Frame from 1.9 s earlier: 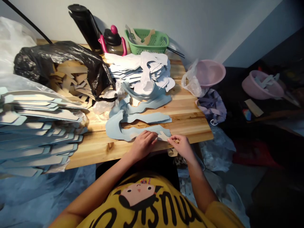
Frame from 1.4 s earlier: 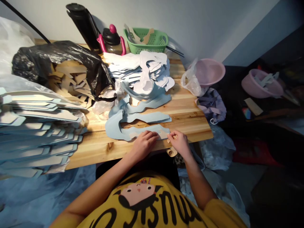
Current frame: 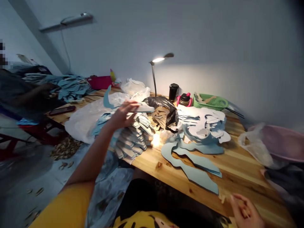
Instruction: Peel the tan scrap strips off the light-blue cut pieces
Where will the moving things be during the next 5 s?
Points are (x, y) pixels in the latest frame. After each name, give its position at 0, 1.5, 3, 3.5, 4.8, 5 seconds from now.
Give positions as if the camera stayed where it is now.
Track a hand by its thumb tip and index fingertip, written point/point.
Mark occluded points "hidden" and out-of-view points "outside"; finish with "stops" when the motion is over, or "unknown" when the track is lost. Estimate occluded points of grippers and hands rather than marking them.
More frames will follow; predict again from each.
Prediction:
left hand: (135, 113)/(139, 107) (193, 176)/(190, 175) (183, 167)/(181, 164) (182, 164)/(179, 167) (181, 160)/(179, 162) (180, 160)/(179, 162)
right hand: (228, 197)/(234, 197) (224, 188)/(221, 185) (208, 194)/(214, 184) (215, 186)/(216, 189) (213, 183)/(212, 186) (212, 183)/(211, 185)

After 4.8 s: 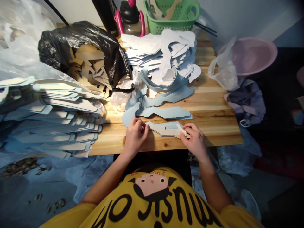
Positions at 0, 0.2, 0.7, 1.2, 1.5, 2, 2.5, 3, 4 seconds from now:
tan adhesive strip: (166, 131) (165, 131) (169, 131) (174, 130) (175, 128) (168, 123) (169, 124) (173, 123) (175, 130)
left hand: (147, 125)/(145, 128) (147, 126)/(145, 128) (158, 130)/(160, 126) (168, 134)/(171, 132) (165, 134)/(172, 129) (165, 130)/(172, 124) (163, 132)/(174, 123) (165, 132)/(175, 123) (167, 134)/(174, 132)
right hand: (183, 132)/(182, 134) (183, 132)/(182, 134) (182, 131)/(181, 132) (197, 129)/(197, 133) (207, 121)/(208, 123) (183, 124)/(180, 124) (176, 124)/(172, 124) (193, 116)/(192, 121) (188, 131)/(185, 132)

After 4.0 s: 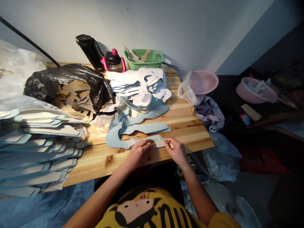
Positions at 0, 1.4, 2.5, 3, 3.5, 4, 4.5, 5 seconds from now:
light-blue U-shaped cut piece: (112, 137) (79, 139) hidden hidden hidden hidden hidden hidden
tan adhesive strip: (156, 143) (85, 152) hidden hidden hidden hidden hidden hidden
left hand: (150, 148)/(155, 146) (32, 176)/(50, 160) outside/(1, 122) (106, 110)/(112, 104) (96, 118)/(98, 114) (104, 124)/(101, 116) (97, 128)/(102, 126) (95, 135)/(101, 131)
right hand: (167, 143)/(165, 143) (179, 168)/(179, 169) (139, 153)/(132, 145) (121, 144)/(117, 140) (120, 119)/(119, 114) (115, 126)/(114, 125) (114, 129)/(109, 125) (120, 150)/(114, 147)

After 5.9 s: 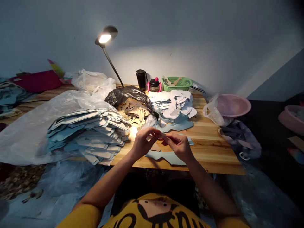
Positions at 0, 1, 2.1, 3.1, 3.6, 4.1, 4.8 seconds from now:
tan adhesive strip: (162, 135) (179, 156) (175, 159) (176, 159) (178, 158) (185, 159) (178, 149)
left hand: (160, 135)/(160, 135) (177, 144)/(180, 144) (161, 152)/(158, 156) (160, 153)/(158, 156) (173, 161)/(173, 158) (181, 162)/(182, 159) (175, 155)/(180, 152)
right hand: (164, 139)/(161, 138) (180, 143)/(181, 148) (190, 160)/(195, 166) (190, 159)/(194, 164) (190, 158)/(195, 164) (197, 160)/(199, 165) (194, 148)/(193, 149)

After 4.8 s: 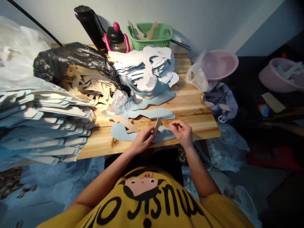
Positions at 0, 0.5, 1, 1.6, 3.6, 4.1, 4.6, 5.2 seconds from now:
light-blue U-shaped cut piece: (118, 131) (118, 131) (118, 131) (118, 131) outside hidden hidden hidden
tan adhesive strip: (156, 127) (159, 127) (166, 132) (166, 135) (20, 139) hidden hidden hidden
tan adhesive strip: (122, 121) (122, 121) (122, 121) (122, 121) hidden (110, 139) (115, 141) (145, 122)
left hand: (153, 135)/(159, 130) (153, 135)/(160, 130) (159, 139)/(161, 133) (160, 140)/(163, 138) outside (86, 124)/(84, 117) (113, 123)/(118, 129) (136, 129)/(144, 124)
right hand: (173, 124)/(172, 125) (165, 128)/(162, 131) (182, 129)/(183, 128) (176, 134)/(177, 137) unknown

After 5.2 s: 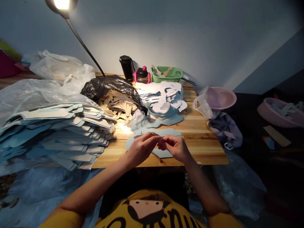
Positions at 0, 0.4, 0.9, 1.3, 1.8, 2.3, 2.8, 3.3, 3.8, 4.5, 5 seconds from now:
tan adhesive strip: (159, 139) (162, 142) (159, 141) (160, 145) (163, 151) (162, 153) (162, 153) (163, 153) (163, 153) (170, 148) (167, 145)
left hand: (156, 143)/(163, 140) (159, 145)/(169, 142) (149, 144)/(152, 145) (144, 146)/(144, 145) (146, 147)/(145, 147) (146, 150)/(145, 151) (146, 150)/(146, 151) (146, 150)/(146, 151) (150, 151)/(150, 152) (164, 151)/(168, 148) (163, 151)/(168, 148)
right hand: (160, 142)/(159, 144) (163, 145)/(167, 150) (176, 137)/(178, 141) (174, 154)/(177, 148) (178, 151)/(179, 152) (177, 153)/(174, 151) (177, 152)/(174, 151) (177, 153)/(175, 151) (176, 154)/(174, 150) (188, 145)/(186, 142) (202, 141)/(202, 140)

